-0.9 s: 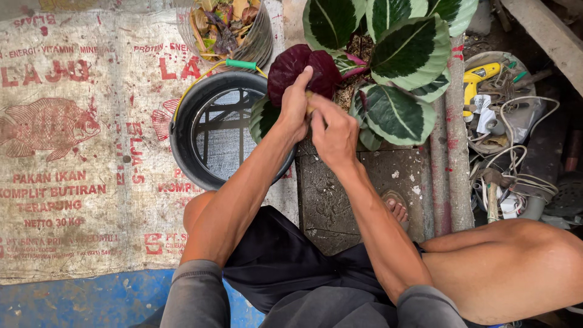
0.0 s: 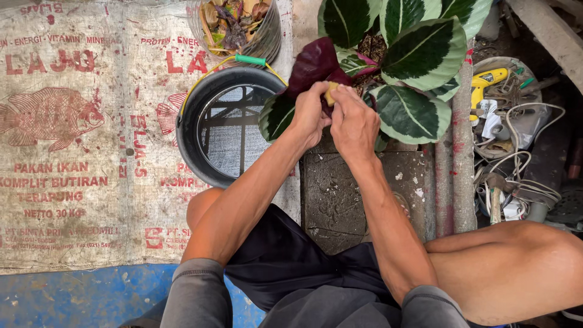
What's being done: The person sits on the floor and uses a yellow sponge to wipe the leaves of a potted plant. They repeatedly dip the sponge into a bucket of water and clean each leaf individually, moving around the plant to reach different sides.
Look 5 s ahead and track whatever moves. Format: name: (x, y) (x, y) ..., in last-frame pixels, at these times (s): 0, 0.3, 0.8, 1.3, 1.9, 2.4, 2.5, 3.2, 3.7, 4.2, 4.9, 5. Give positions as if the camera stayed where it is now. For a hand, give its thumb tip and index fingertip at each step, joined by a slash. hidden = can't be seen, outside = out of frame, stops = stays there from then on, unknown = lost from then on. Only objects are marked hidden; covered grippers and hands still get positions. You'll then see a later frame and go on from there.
yellow sponge: (332, 91) (338, 93) (348, 85) (344, 101) (435, 51) (493, 39) (499, 52) (520, 110) (473, 104) (385, 101) hidden hidden
left hand: (324, 85)/(332, 93) (317, 85)/(329, 91) (321, 87)/(335, 91) (323, 87)/(335, 91) (348, 104)/(349, 93) (338, 131)/(348, 121) (338, 136)/(349, 129) (390, 189)/(393, 180) (389, 120)/(400, 107) (357, 91)/(385, 81) (364, 87)/(392, 70) (365, 87)/(391, 70)
right hand: (338, 103)/(335, 90) (347, 103)/(343, 91) (350, 98)/(347, 87) (342, 112)/(340, 107) (470, 50)/(462, 40) (530, 32)/(516, 23) (535, 31)/(520, 25) (535, 94)/(513, 83) (484, 96)/(468, 84) (409, 114)/(396, 100) (401, 107)/(397, 105) (402, 105)/(397, 100)

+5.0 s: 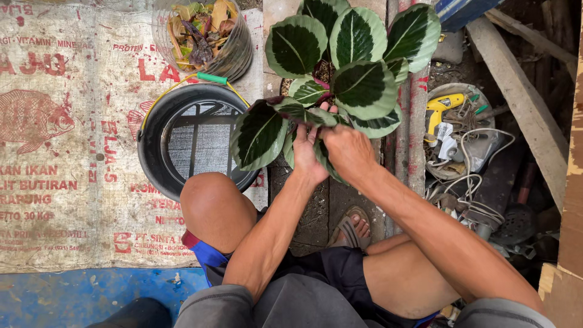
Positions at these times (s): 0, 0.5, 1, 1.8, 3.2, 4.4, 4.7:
yellow sponge: hidden hidden (326, 121) (340, 136) (330, 146) (320, 137) (308, 154)
left hand: (303, 119)/(327, 104) (305, 121)/(321, 111) (306, 129)/(336, 126) (304, 132)/(326, 125) (290, 131)/(314, 123) (292, 130)/(315, 125) (286, 137)/(313, 125)
right hand: (333, 139)/(329, 134) (332, 132)/(321, 123) (339, 138)/(336, 135) (356, 143)/(345, 140) (346, 143)/(330, 144) (331, 148)/(317, 147) (324, 159)/(314, 155)

